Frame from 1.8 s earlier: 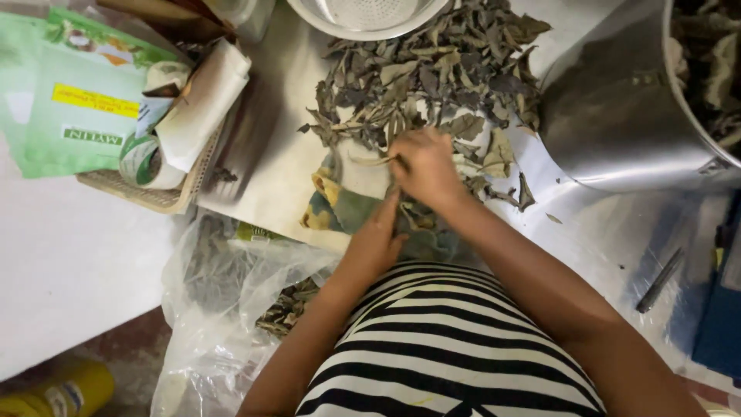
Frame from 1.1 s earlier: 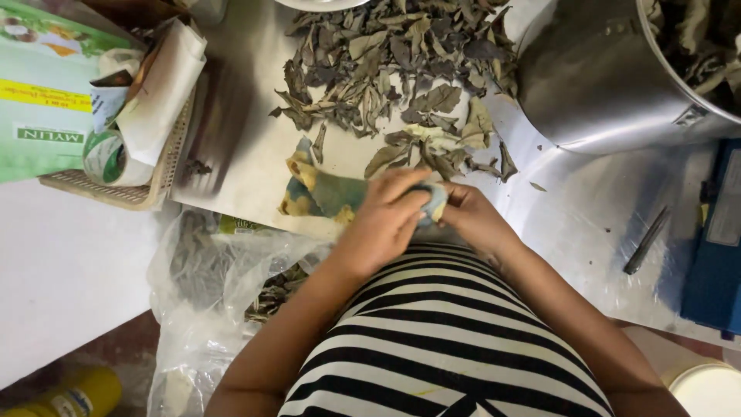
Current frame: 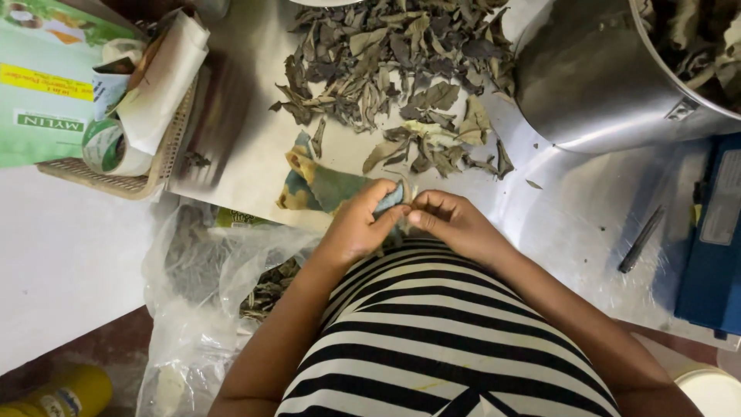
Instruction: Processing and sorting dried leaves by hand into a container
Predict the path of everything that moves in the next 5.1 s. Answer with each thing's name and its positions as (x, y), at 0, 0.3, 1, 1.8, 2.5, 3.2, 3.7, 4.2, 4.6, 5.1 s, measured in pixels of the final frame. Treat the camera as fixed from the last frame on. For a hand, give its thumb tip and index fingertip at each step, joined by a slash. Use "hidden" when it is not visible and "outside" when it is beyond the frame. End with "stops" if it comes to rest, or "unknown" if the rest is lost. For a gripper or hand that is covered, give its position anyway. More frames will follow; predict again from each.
green and yellow patterned cloth: (345, 192) (347, 191) (347, 190) (353, 183) (350, 187) (355, 190) (355, 191) (334, 198) (321, 198) (327, 195)
narrow dried leaf: (408, 193) (419, 200) (420, 197) (438, 180) (418, 190) (419, 199) (484, 169) hidden hidden hidden
grey-brown dried leaf: (382, 154) (382, 154) (382, 154) (382, 154) (382, 154) (382, 154) (382, 154) (382, 154) (373, 156) (421, 103)
left hand: (412, 212)/(406, 194) (412, 223)/(405, 200) (412, 223)/(405, 203) (413, 204)/(424, 198) (418, 210)/(411, 189) (421, 216)/(415, 220) (418, 230)/(411, 235) (318, 205)/(322, 183) (282, 189)/(292, 171) (313, 197)/(319, 186)
right hand: (407, 217)/(407, 219) (407, 211)/(415, 212) (411, 209)/(416, 208) (465, 167)/(463, 168) (419, 197)/(424, 189) (423, 187)/(423, 182) (542, 160)/(536, 157) unknown

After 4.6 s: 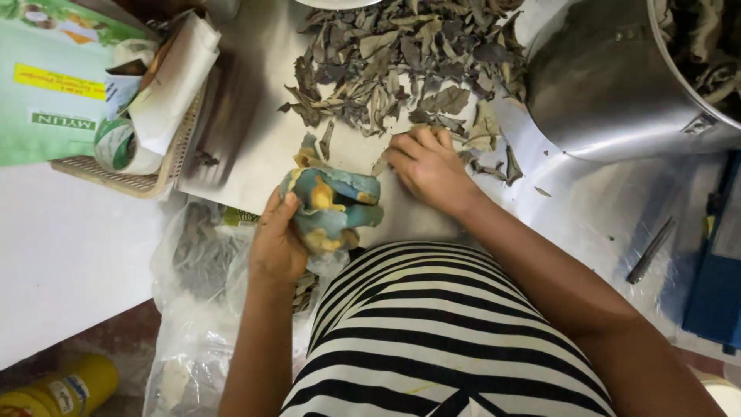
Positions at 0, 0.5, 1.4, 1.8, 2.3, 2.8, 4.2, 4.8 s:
green and yellow patterned cloth: (331, 204) (337, 200) (365, 193) (344, 183) (344, 184) (346, 188) (329, 195) (280, 209)
grey-brown dried leaf: (383, 161) (434, 110) (408, 183) (386, 193) (385, 199) (406, 164) hidden hidden
left hand: (294, 194)/(303, 176) (323, 202)/(329, 192) (406, 193)/(397, 192) (385, 190)/(376, 175) (392, 193)/(381, 176) (369, 183)/(351, 197) (305, 215)/(285, 215) (238, 184)/(245, 179)
right hand: (391, 168)/(391, 161) (427, 124)/(430, 103) (418, 189)/(424, 168) (408, 210)/(411, 191) (402, 214)/(400, 201) (420, 193)/(416, 179) outside (509, 188)/(493, 174)

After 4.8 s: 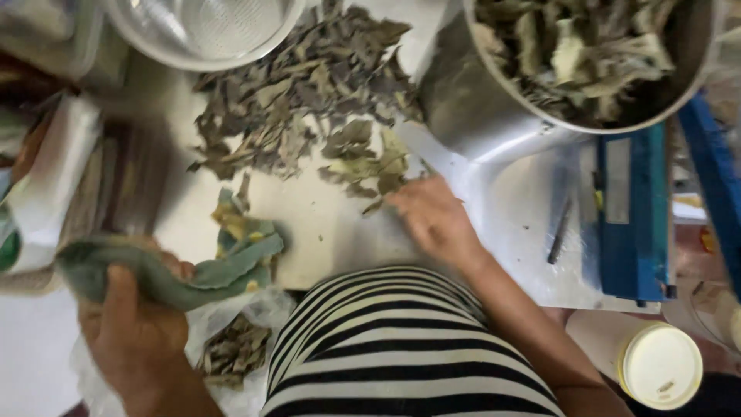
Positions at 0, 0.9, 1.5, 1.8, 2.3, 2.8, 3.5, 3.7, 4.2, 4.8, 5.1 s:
green and yellow patterned cloth: (185, 276) (258, 244) (275, 232) (277, 224) (274, 224) (282, 235) (265, 224) (263, 237) (277, 242) stops
pale green dried leaf: (353, 168) (350, 150) (309, 187) (314, 216) (321, 219) (333, 216) (321, 235) (311, 239) (300, 249) (301, 248) (303, 242)
left hand: (129, 262)/(138, 253) (270, 251)/(257, 234) (324, 245)/(325, 246) (263, 230)/(263, 220) (282, 239)/(273, 226) (335, 246)/(338, 238) (264, 220)/(250, 207) (321, 246)/(303, 217) (313, 246)/(306, 232) (319, 247)/(307, 231) (314, 243)/(300, 228)
right hand: (408, 208)/(391, 197) (367, 161)/(364, 156) (329, 216)/(316, 204) (329, 230)/(319, 223) (333, 220)/(322, 212) (341, 216)/(332, 212) (333, 226)/(321, 225) (321, 241)/(324, 252) (315, 251)/(322, 220) (318, 250)/(322, 222) (321, 246)/(325, 233)

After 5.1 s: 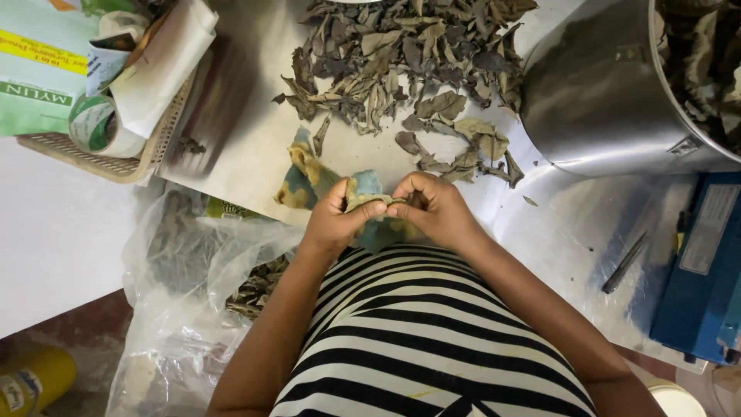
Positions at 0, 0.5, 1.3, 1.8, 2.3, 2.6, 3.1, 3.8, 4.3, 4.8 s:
green and yellow patterned cloth: (351, 195) (353, 186) (351, 200) (349, 197) (348, 195) (351, 183) (345, 182) (341, 187) (343, 184) (358, 175)
pale green dried leaf: (373, 202) (385, 194) outside outside outside hidden hidden hidden hidden hidden
broad crumpled dried leaf with pale underside: (485, 139) (485, 139) (485, 139) (487, 144) (506, 120) (422, 207) (407, 199) (409, 196) (436, 184) (427, 184)
left hand: (383, 205)/(372, 188) (379, 201)/(364, 180) (335, 186)/(332, 177) (323, 170)/(329, 188) (345, 188)/(350, 191) (397, 206)/(383, 196) (397, 198)/(393, 186) (391, 181)/(388, 192) (402, 199)/(397, 200) (367, 163)/(366, 165)
right hand: (389, 211)/(396, 199) (407, 203)/(412, 190) outside (490, 167)/(502, 141) (533, 137)/(526, 128) (452, 191)/(443, 184) (427, 206)/(426, 190) (425, 188)/(421, 183) (433, 179)/(437, 169) (428, 187)/(422, 177)

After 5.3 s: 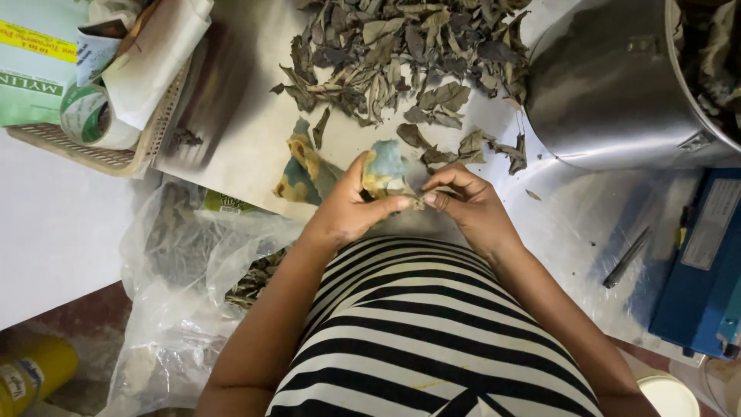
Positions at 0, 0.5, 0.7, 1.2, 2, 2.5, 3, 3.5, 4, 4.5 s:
green and yellow patterned cloth: (353, 174) (288, 186) (323, 185) (332, 183) (338, 187) (346, 190) (345, 187) (339, 189) (336, 180) (311, 164)
broad crumpled dried leaf with pale underside: (408, 196) (400, 198) (400, 208) (416, 202) (425, 220) (433, 214) (439, 209) (432, 201) (423, 192) (414, 182)
left hand: (409, 201)/(384, 154) (267, 165)/(265, 181) (366, 207)/(360, 212) (389, 203)/(386, 201) (398, 208)/(395, 209) (419, 222)/(419, 214) (428, 207)/(421, 188) (408, 221)/(412, 220) (402, 200)/(403, 192) (360, 176)/(360, 166)
right hand: (423, 196)/(426, 188) (418, 196)/(420, 195) (412, 204)/(419, 208) (426, 213)/(427, 211) (423, 224)/(420, 216) (431, 216)/(435, 218) (432, 218)/(440, 197) (434, 220)/(436, 200) (422, 205)/(421, 191) (426, 202)/(426, 186)

